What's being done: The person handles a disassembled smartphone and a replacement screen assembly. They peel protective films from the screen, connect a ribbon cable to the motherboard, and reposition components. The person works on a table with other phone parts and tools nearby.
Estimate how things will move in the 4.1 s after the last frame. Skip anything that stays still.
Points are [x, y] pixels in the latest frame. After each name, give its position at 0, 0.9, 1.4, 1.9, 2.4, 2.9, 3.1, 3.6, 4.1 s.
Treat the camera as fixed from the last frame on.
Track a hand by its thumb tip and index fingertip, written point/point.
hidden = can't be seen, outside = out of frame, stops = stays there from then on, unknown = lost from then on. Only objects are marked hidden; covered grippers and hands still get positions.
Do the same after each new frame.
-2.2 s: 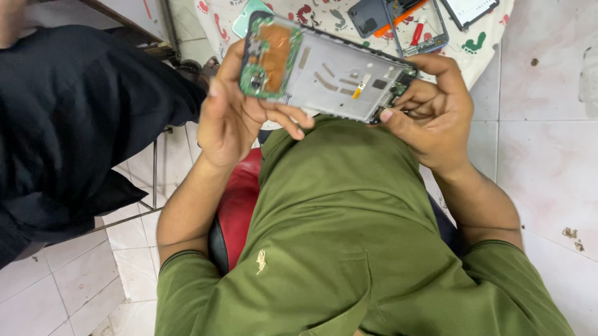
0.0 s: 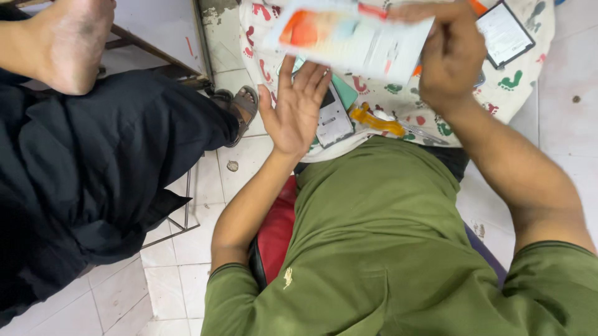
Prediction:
white and orange screen packaging: [348, 39] [151, 15] hidden hidden hidden hidden hidden hidden hidden
replacement screen assembly: hidden [378, 76] [392, 90] [364, 112] [379, 156] [381, 160] [374, 150] [362, 142] [361, 142]
red and yellow sticker strip: hidden [367, 75] [387, 93] [362, 112] [369, 157] [382, 160] [371, 154] [361, 158] [358, 158]
left hand: [255, 87]/[294, 48] [183, 3]/outside outside [360, 126]/[348, 86] [374, 173]/[366, 115] [372, 178]/[362, 116] [369, 172]/[350, 116] [363, 168]/[343, 121] [364, 167]/[343, 131]
right hand: [410, 12]/[399, 6] [410, 98]/[414, 80] [421, 125]/[429, 93] [391, 144]/[402, 119] [380, 164]/[372, 156] [371, 170]/[381, 157] [367, 159]/[383, 151] [362, 162]/[371, 154] [362, 163]/[370, 153]

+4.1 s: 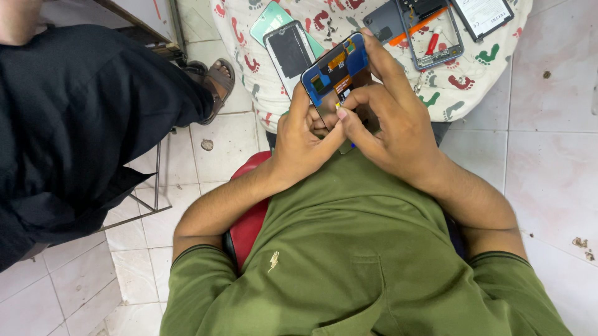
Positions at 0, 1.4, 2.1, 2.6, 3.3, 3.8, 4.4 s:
replacement screen assembly: [342, 89] [341, 94] [346, 92] [340, 98] [340, 102] [356, 117] [363, 123]
red and yellow sticker strip: [338, 106] [365, 90] [377, 84] hidden hidden hidden hidden
left hand: [344, 120]/[323, 77] [345, 122]/[325, 74] [347, 123]/[328, 74] [341, 123]/[320, 69] [342, 126]/[324, 74] [352, 135]/[345, 82] [341, 108]/[349, 82]
right hand: [342, 112]/[352, 101] [379, 83]/[389, 78] [407, 67]/[417, 69] [467, 48]/[463, 48] [423, 60]/[421, 44] [370, 87]/[372, 51] [378, 60]/[377, 53]

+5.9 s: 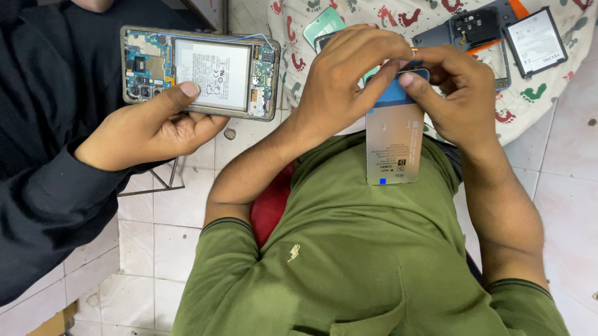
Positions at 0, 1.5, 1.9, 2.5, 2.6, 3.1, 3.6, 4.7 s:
opened smartphone with exposed battery and motherboard: [200, 74] [200, 74] [200, 74] [278, 109] [319, 121] [415, 135] [415, 142] [419, 145]
left hand: [396, 63]/[402, 50] [325, 63]/[316, 35] [215, 88]/[260, 75] [228, 112]/[268, 107] [276, 72]/[335, 95] [380, 103]/[420, 71] [396, 124]/[404, 85] [397, 123]/[414, 94]

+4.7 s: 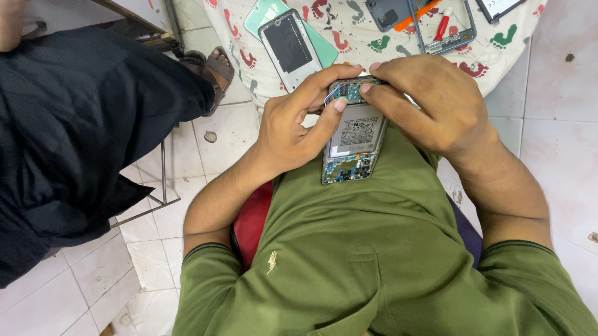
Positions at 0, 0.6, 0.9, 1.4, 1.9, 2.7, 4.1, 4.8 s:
right hand: [376, 95]/[370, 85] [377, 85]/[381, 75] [374, 87]/[391, 61] [375, 82]/[394, 60] [376, 83]/[395, 59] [362, 100]/[383, 68] [361, 96]/[376, 73] [360, 98]/[376, 76]

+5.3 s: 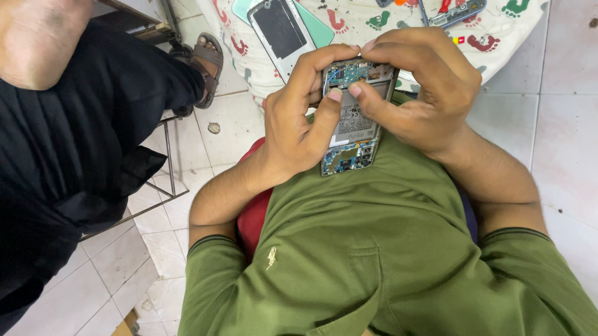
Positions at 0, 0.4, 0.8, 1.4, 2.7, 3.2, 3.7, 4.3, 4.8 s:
opened smartphone with exposed battery and motherboard: [354, 118] [355, 121] [355, 124] [359, 124] [360, 132] stops
left hand: [333, 88]/[340, 54] [335, 94]/[340, 60] [343, 95]/[342, 66] [339, 98]/[340, 74] [343, 105]/[341, 83] [343, 105]/[343, 82] [346, 110]/[347, 82] [347, 107]/[344, 84] [344, 107]/[341, 84]
right hand: [359, 81]/[376, 50] [355, 87]/[377, 49] [353, 93]/[380, 52] [375, 89]/[388, 56] [365, 99]/[377, 79] [373, 98]/[379, 76] [373, 93]/[383, 78] [373, 99]/[383, 81] [376, 98]/[385, 78]

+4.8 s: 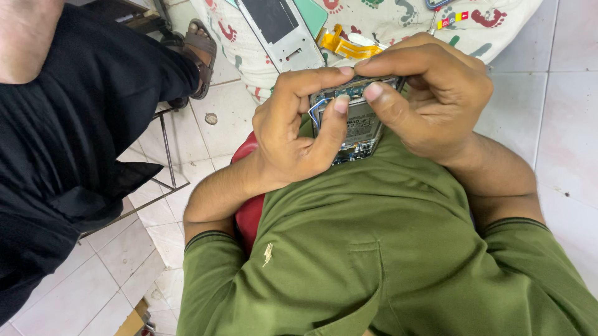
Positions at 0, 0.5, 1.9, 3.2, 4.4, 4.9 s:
opened smartphone with exposed battery and motherboard: [358, 120] [358, 119] [358, 155] [364, 99] [374, 97] [369, 96]
left hand: [337, 97]/[333, 72] [340, 93]/[333, 68] [357, 199]/[361, 202] [345, 96]/[344, 64] [354, 107]/[350, 78] [353, 104]/[349, 75]
right hand: [372, 86]/[381, 63] [372, 80]/[379, 58] [373, 206]/[382, 197] [373, 94]/[390, 52] [373, 107]/[400, 97] [364, 94]/[390, 88]

